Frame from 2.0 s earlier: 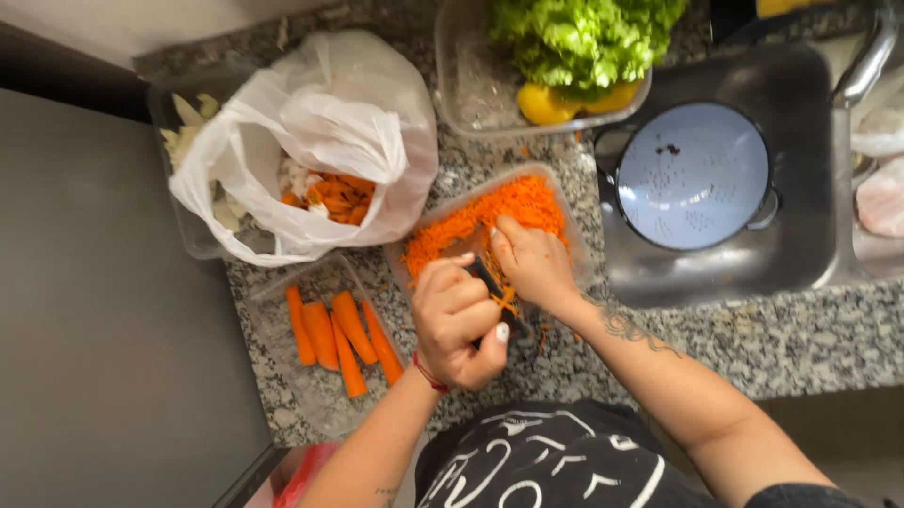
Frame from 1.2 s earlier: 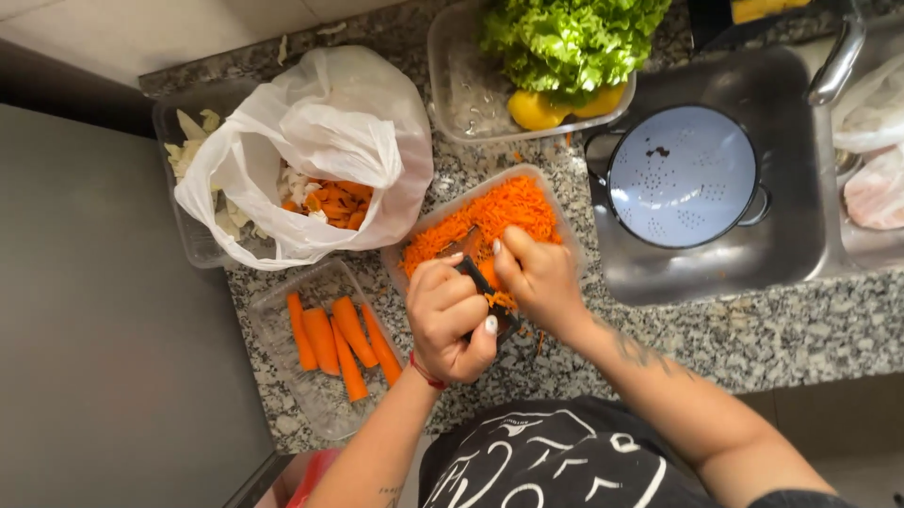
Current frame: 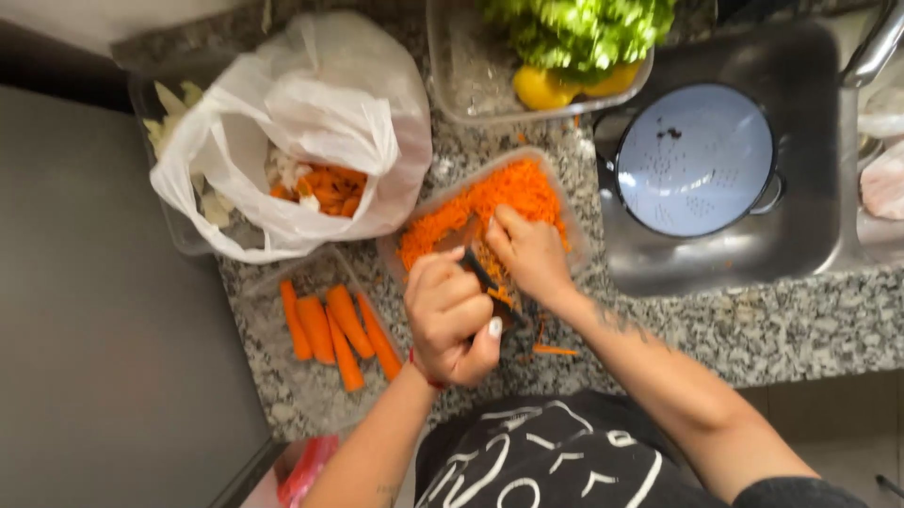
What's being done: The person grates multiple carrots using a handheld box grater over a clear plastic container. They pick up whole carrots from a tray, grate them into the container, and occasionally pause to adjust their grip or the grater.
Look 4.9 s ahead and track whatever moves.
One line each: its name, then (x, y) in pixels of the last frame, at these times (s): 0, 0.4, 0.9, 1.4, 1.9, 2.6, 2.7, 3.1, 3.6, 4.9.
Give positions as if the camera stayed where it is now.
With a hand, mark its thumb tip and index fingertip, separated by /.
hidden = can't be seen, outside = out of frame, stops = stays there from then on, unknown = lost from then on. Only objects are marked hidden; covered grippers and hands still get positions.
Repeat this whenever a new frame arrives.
metal box grater with black handle: (484, 277) (474, 275) (476, 276) (477, 274) (478, 273) (488, 287) (494, 303) (504, 362) (514, 375) (459, 319)
small carrot stub: (494, 233) (485, 258) (484, 255) (487, 253) (491, 244) (498, 247) (503, 254) (500, 243) (515, 286) (495, 268)
left hand: (499, 324)/(478, 330) (492, 321)/(474, 329) (493, 322)/(475, 332) (493, 323)/(475, 331) (494, 320)/(476, 329) (499, 321)/(477, 326) (500, 319)/(475, 327) (496, 330)/(470, 349) (500, 343)/(474, 364) (440, 351)/(432, 362)
right hand: (485, 226)/(499, 232) (477, 246)/(500, 257) (481, 244)/(501, 257) (483, 239)/(503, 255) (488, 232)/(510, 250) (492, 238)/(501, 242) (496, 249)/(502, 241) (495, 247)/(496, 249) (511, 290)/(505, 266) (491, 265)/(495, 264)

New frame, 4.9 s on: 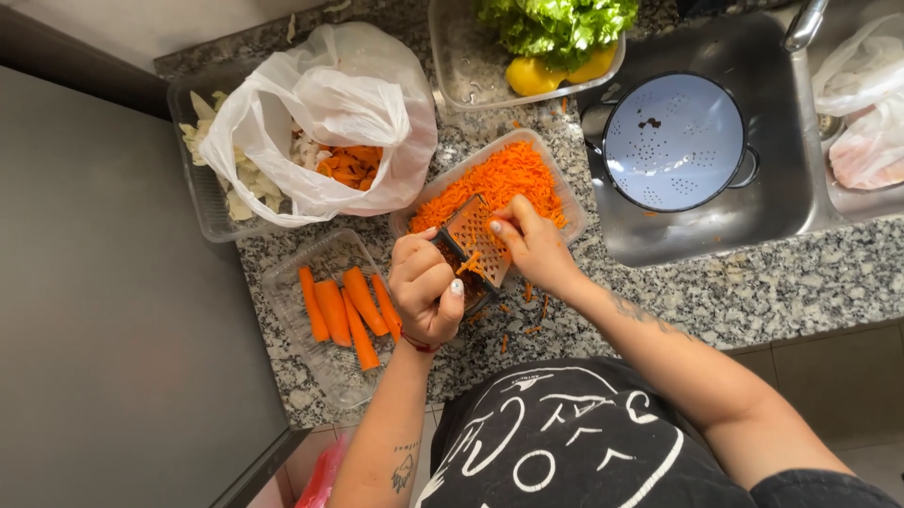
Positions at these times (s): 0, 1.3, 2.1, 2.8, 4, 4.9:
right hand: (495, 222)/(499, 223) (486, 233)/(492, 241) (487, 231)/(497, 238) (486, 223)/(496, 228) (489, 216)/(496, 224) (494, 220)/(502, 231)

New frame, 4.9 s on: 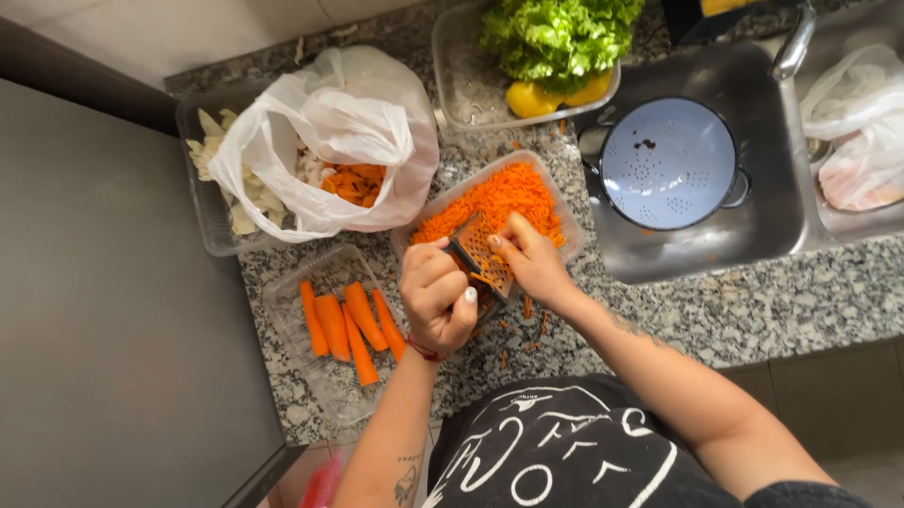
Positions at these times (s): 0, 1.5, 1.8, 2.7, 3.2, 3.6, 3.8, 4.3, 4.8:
metal box grater with black handle: (477, 261) (479, 262) (482, 261) (475, 291) (469, 279) (469, 279) (469, 279) (477, 276) (485, 272)
small carrot stub: (499, 240) (490, 241) (500, 244) (553, 253) (370, 177) hidden hidden hidden hidden
thick peeled carrot: (364, 315) (364, 315) (364, 315) (364, 315) (364, 315) (364, 315) (357, 305) (547, 294) (564, 260)
left hand: (472, 288)/(461, 303) (482, 284)/(469, 298) (484, 282)/(471, 296) (479, 353)/(465, 329) (305, 381)/(305, 374) (361, 322)/(327, 303) (367, 299)/(339, 305) (567, 321)/(570, 289) (508, 294)/(480, 298)
right hand: (495, 236)/(503, 247) (486, 236)/(496, 250) (493, 242)/(497, 245) (539, 259)/(542, 242) (369, 184)/(357, 173) (462, 185)/(458, 195) (502, 218)/(510, 199) (545, 375)/(551, 252) (575, 240)/(574, 252)

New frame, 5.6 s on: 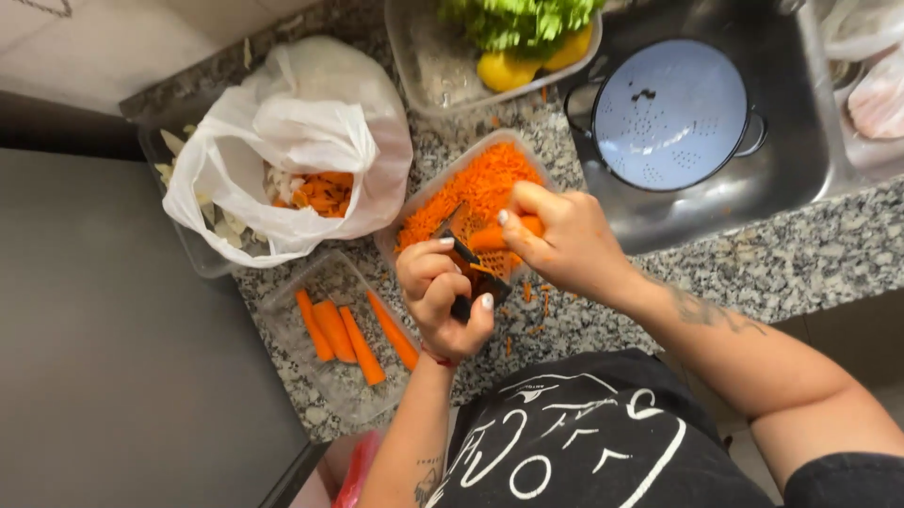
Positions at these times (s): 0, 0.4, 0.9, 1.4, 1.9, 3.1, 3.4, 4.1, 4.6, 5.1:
metal box grater with black handle: (470, 265) (473, 264) (472, 262) (474, 263) (476, 259) (473, 257) (474, 258) (436, 295) (429, 292) (426, 291)
thick peeled carrot: (506, 234) (498, 223) (493, 218) (495, 226) (501, 218) (504, 224) (505, 225) (462, 301) (478, 247) (470, 252)
left hand: (490, 296)/(460, 305) (491, 296)/(462, 305) (491, 297)/(464, 307) (495, 295)/(465, 302) (497, 290)/(470, 297) (495, 291)/(469, 301) (495, 291)/(469, 301) (426, 343)/(393, 335) (414, 350)/(378, 338) (412, 343)/(378, 331)
right hand: (499, 218)/(521, 226) (490, 207)/(509, 219) (482, 206)/(497, 214) (485, 217)/(501, 221) (489, 208)/(509, 214) (492, 215)/(511, 217) (494, 215)/(512, 216) (451, 305)/(469, 306) (461, 247)/(480, 253) (456, 248)/(467, 253)

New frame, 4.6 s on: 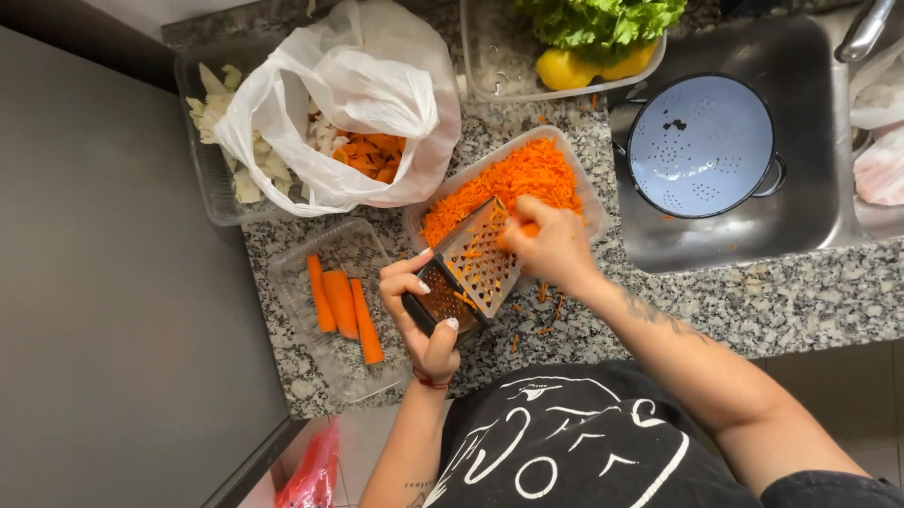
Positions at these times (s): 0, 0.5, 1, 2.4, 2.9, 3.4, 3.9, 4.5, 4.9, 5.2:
thick peeled carrot: (517, 234) (506, 238) (492, 258) (502, 222) (488, 252) (511, 232) (502, 242) (500, 251) (507, 225) (506, 222)
left hand: (453, 320)/(418, 302) (453, 312)/(420, 295) (462, 313)/(429, 296) (466, 310)/(433, 294) (469, 307)/(439, 294) (471, 309)/(442, 293) (477, 311)/(448, 294) stops
right hand: (503, 230)/(520, 239) (497, 230)/(506, 237) (474, 245)/(493, 255) (487, 211)/(502, 214) (473, 245)/(490, 246) (501, 214)/(524, 224) (499, 245)/(519, 256) (491, 251)/(511, 260) (500, 221)/(514, 232) (497, 218)/(515, 229)

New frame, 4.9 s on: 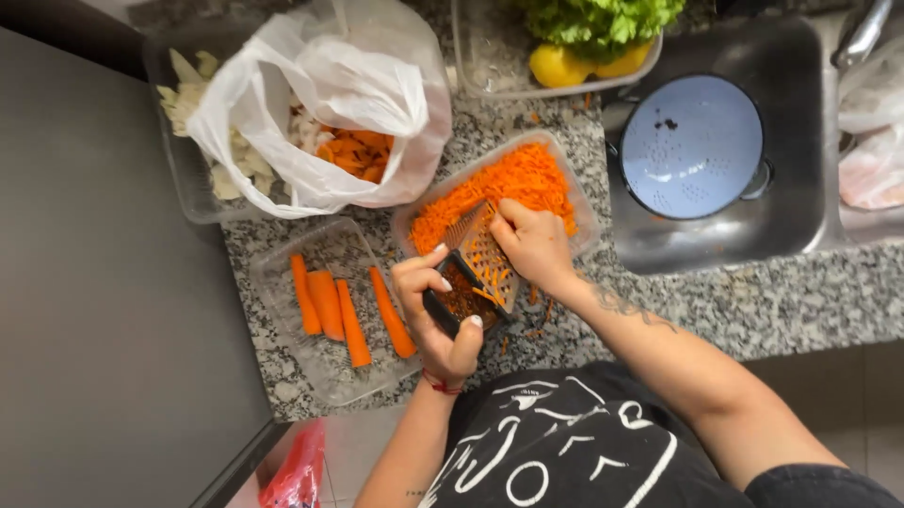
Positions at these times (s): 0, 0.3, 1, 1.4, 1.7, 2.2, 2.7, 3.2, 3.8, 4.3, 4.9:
thick peeled carrot: (501, 226) (500, 223) (501, 250) (506, 224) (507, 224) (496, 247) (497, 232) (496, 233) (496, 226) (491, 240) (503, 237)
right hand: (494, 221)/(508, 233) (491, 219)/(509, 230) (492, 239)/(512, 254) (506, 208)/(527, 236) (501, 209)/(527, 237) (489, 234)/(518, 267) (494, 214)/(524, 253) (495, 216)/(519, 256) (491, 214)/(518, 243) (482, 230)/(514, 259) (500, 223)/(511, 248)

